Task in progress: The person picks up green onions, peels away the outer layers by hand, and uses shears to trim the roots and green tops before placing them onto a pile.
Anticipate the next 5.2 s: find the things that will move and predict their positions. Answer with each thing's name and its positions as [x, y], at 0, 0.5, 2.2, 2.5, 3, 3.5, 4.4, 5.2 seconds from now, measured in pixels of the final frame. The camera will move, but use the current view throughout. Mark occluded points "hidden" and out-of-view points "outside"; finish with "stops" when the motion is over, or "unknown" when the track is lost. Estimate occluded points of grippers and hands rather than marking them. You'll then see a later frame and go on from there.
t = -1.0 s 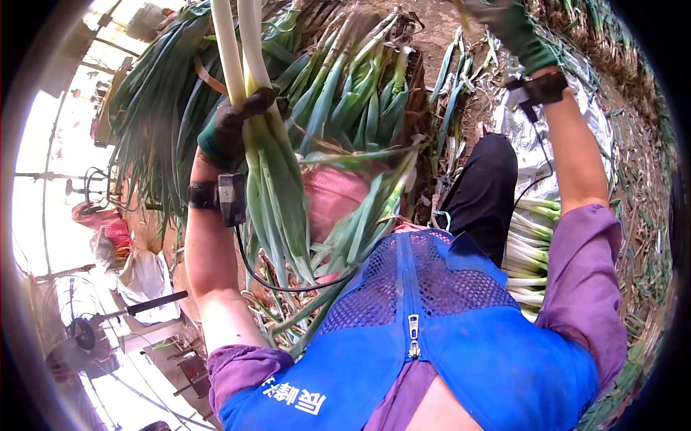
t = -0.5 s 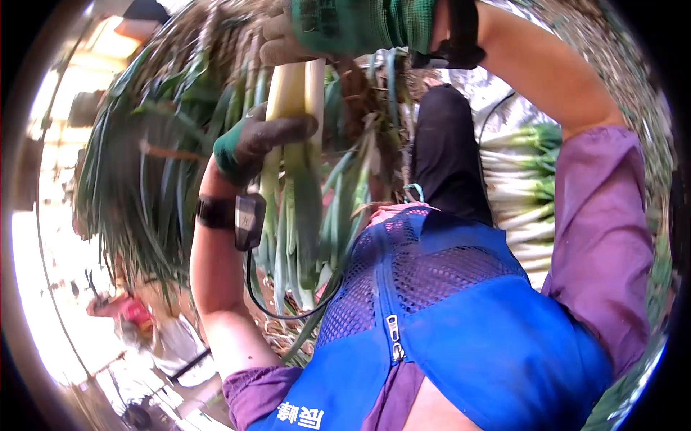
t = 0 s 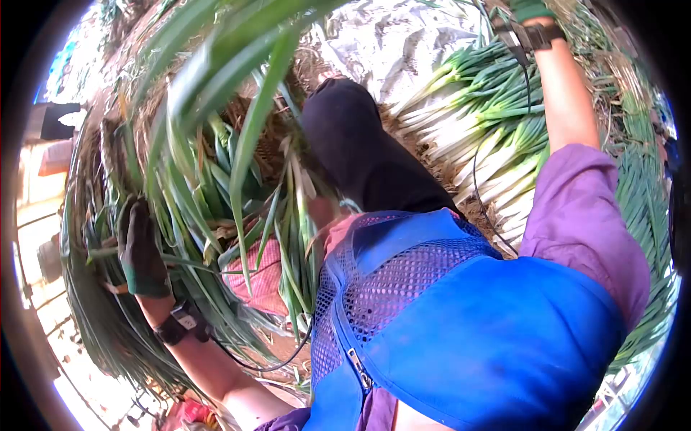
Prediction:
bunch of green onions with thick white stalks: [424, 77] [487, 45] hidden hidden hidden hidden hidden hidden
bunch of green onions with long white stalks: hidden hidden [248, 194] [243, 222] [257, 264] [263, 278] [249, 295] hidden
long outer onion leaf with pale sheath: hidden hidden hidden [282, 194] [277, 136] [270, 205] hidden hidden

